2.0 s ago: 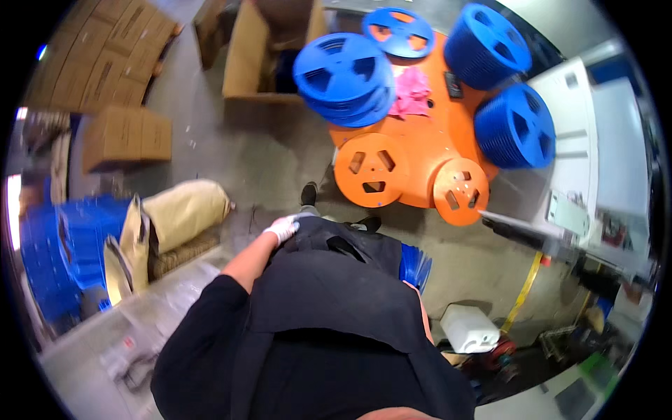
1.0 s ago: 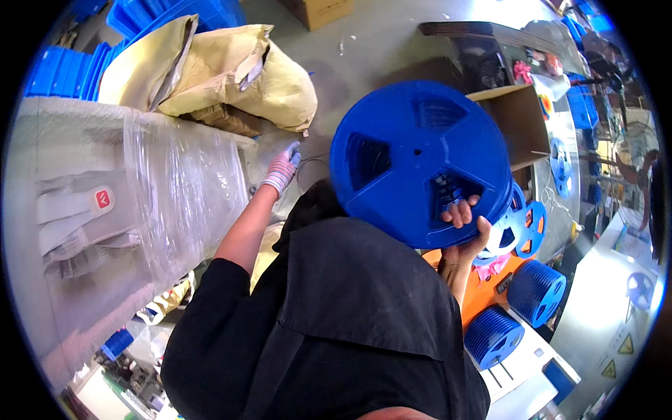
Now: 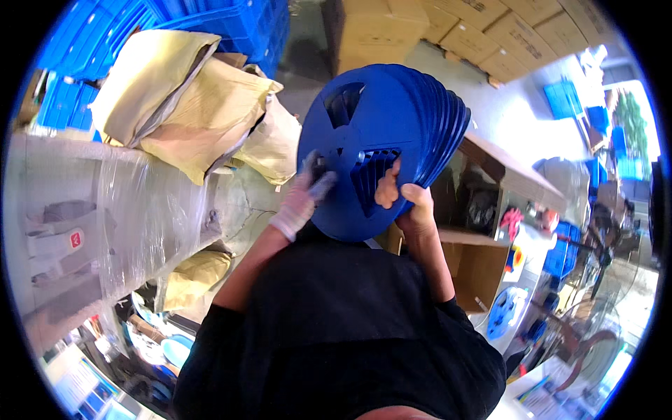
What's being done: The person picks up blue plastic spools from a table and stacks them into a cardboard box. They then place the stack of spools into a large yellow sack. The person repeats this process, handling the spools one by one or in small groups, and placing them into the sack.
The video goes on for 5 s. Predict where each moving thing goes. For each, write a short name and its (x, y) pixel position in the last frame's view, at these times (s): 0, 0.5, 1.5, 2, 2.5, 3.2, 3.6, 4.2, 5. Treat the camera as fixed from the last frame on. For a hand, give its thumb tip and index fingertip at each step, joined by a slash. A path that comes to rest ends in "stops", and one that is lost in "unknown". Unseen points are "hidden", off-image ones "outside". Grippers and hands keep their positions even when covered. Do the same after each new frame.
stack of blue plastic spools: (386, 147) (322, 49) (325, 55) (336, 87) (351, 100) (353, 136) (336, 179) (325, 294) (356, 322)
blue plastic spool: (349, 152) (183, 104) (316, 194) (350, 265) (374, 291) (369, 314) (423, 333) (464, 325) (476, 248)
blue plastic spool: hidden (313, 50) (320, 63) (331, 97) (347, 109) (345, 147) (330, 185) (325, 298) (358, 329)
left hand: (335, 175)/(317, 155) (181, 145)/(209, 90) (346, 214)/(292, 163) (371, 275)/(310, 222) (385, 300)/(328, 259) (391, 326)/(339, 309) (448, 334)/(401, 325) (487, 312)/(446, 319) (478, 245)/(454, 250)
right hand: (407, 187)/(394, 168) (390, 32)/(370, 34) (353, 1)/(338, 10) (371, 17)/(353, 32) (376, 41)/(358, 57) (385, 63)/(363, 77) (398, 57)/(377, 80) (297, 188)/(301, 215) (311, 345)/(316, 342)

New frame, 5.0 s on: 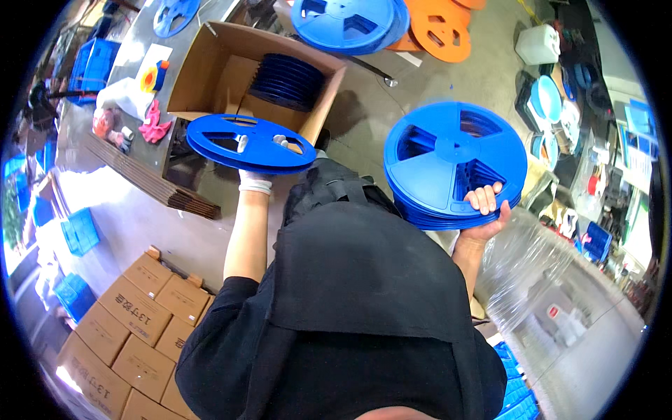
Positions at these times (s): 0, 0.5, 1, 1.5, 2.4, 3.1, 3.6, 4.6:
stack of blue plastic spools: (455, 165) (452, 156) (460, 137) (457, 136) (470, 162) (488, 141) (465, 101) (439, 104)
blue plastic spool: (251, 143) (268, 113) (282, 96) (282, 96) hidden hidden hidden hidden
blue plastic spool: (456, 153) (453, 144) (463, 124) (457, 128) (467, 156) (487, 136) (467, 93) (411, 100)
left hand: (242, 140)/(270, 131) (260, 116)/(276, 120) (269, 112)/(275, 122) (295, 80)/(302, 85) (318, 33)/(312, 33) (320, 49)/(308, 43) (318, 76)/(306, 60) (406, 122)/(395, 102)
right hand: (508, 203)/(500, 190) (506, 196)/(499, 182) (520, 191)/(513, 174) (510, 195)/(502, 180) (505, 211)/(498, 201) (533, 221)/(525, 204) (534, 174)/(524, 162) (433, 141)/(425, 123)

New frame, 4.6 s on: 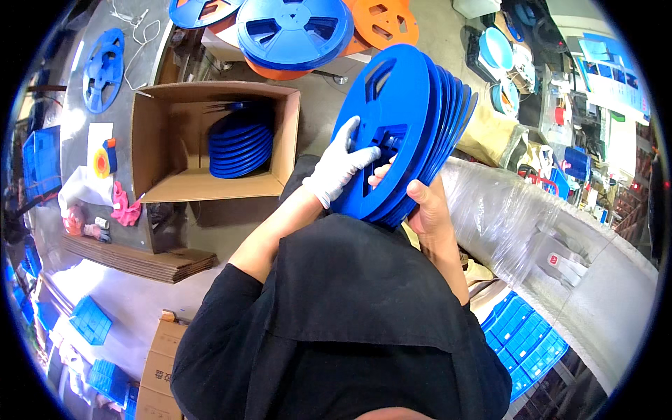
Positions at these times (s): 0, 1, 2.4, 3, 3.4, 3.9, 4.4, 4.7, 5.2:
stack of blue plastic spools: (412, 136) (425, 159) (426, 151) (376, 167) (380, 186) (375, 180) (393, 176) (419, 184) (461, 206)
blue plastic spool: (378, 128) (289, 115) (339, 117) (247, 154) (253, 159) (252, 130) (245, 149) (310, 150) (386, 177)
left hand: (377, 151)/(358, 122) (271, 131)/(322, 112) (340, 130)/(324, 118) (260, 163)/(267, 161) (252, 165)/(247, 165) (259, 133)/(250, 131) (239, 177)/(224, 167) (270, 220)/(248, 193) (331, 211)/(319, 181)
right hand: (415, 185)/(399, 155) (474, 178)/(461, 170) (473, 178)/(452, 163) (433, 176)/(420, 174) (425, 192)/(416, 191) (420, 194)/(410, 192) (442, 192)/(430, 186) (451, 203)/(440, 194) (458, 226)/(450, 217)

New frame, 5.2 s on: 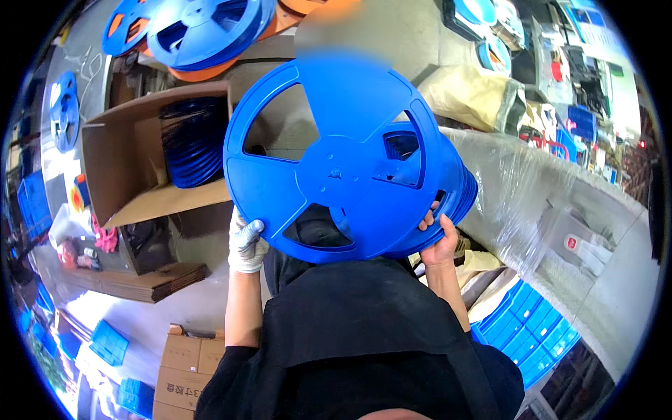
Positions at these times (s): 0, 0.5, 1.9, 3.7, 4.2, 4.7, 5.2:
stack of blue plastic spools: (446, 189) (456, 200) (414, 173) (391, 188) (404, 192) (391, 188) (401, 183)
blue plastic spool: (334, 166) (361, 171) (376, 174) (386, 178) (389, 182) (379, 180) (373, 170)
left hand: (261, 223)/(253, 184) (283, 211)/(280, 174) (375, 135)/(351, 108) (286, 174)/(288, 166) (280, 196)/(284, 176) (294, 212)/(289, 179) (291, 211)/(313, 192)
right hand: (444, 216)/(434, 205) (448, 223)/(437, 213) (398, 234)/(398, 207) (468, 225)/(454, 203) (473, 226)/(460, 203) (471, 216)/(453, 192) (467, 204)/(445, 177)

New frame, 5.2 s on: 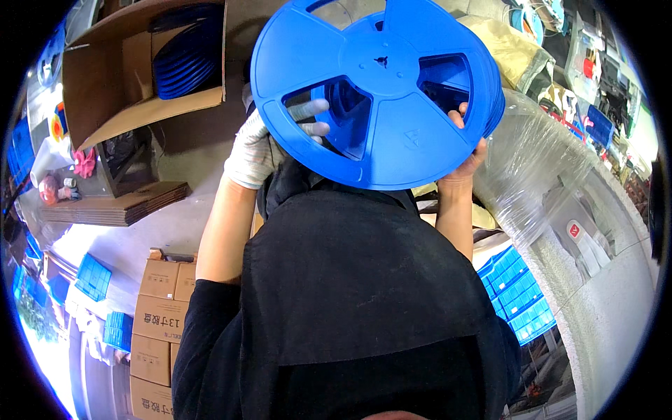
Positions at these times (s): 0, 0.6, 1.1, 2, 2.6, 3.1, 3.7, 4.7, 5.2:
stack of blue plastic spools: (410, 100) (438, 134) (421, 112) (442, 86) (404, 100) (369, 80) (378, 23) (413, 51) (475, 80)
blue plastic spool: (378, 71) (325, 6) (376, 21) (366, 35) (201, 88) (180, 46) (183, 73) stops
blue plastic spool: hidden hidden hidden hidden (391, 92) (343, 68) outside outside outside
blue plastic spool: hidden hidden hidden hidden hidden hidden hidden (401, 40) (466, 69)
left hand: (268, 105)/(300, 89) (325, 126)/(377, 118) (339, 135)/(394, 142) (327, 155)/(374, 164) (161, 125)/(164, 112) (160, 79)/(165, 80) (174, 63)/(175, 56) (154, 10)/outside outside
right hand: (483, 141)/(461, 105) (460, 132)/(454, 120) (455, 131)/(449, 124) (449, 129)/(442, 115) (453, 122)/(448, 108) (424, 108)/(419, 95) (500, 151)/(489, 110) (479, 125)/(457, 94) (515, 132)/(505, 111)

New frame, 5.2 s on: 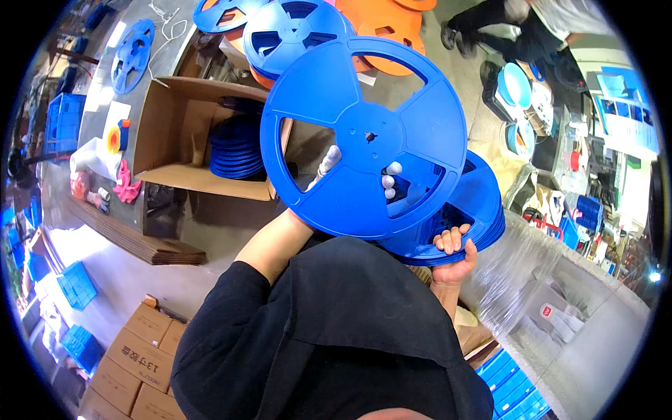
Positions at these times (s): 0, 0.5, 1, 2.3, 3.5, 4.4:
stack of blue plastic spools: (446, 210) (448, 166) (424, 100) (434, 76) (440, 59) (437, 92)
blue plastic spool: (368, 136) (371, 66) outside (289, 24) outside outside
blue plastic spool: (441, 204) (443, 159) (419, 93) (431, 71) (351, 6) outside
left hand: (334, 142)/(391, 149) (348, 90)/(396, 99) (297, 15)/(348, 18) (296, 43)/(275, 26) (347, 14)/(374, 26) outside
right hand: (471, 241)/(465, 228) (476, 187)/(469, 177) (477, 122)/(468, 113) (486, 102)/(477, 95) (470, 77)/(453, 74) (485, 111)/(475, 103)

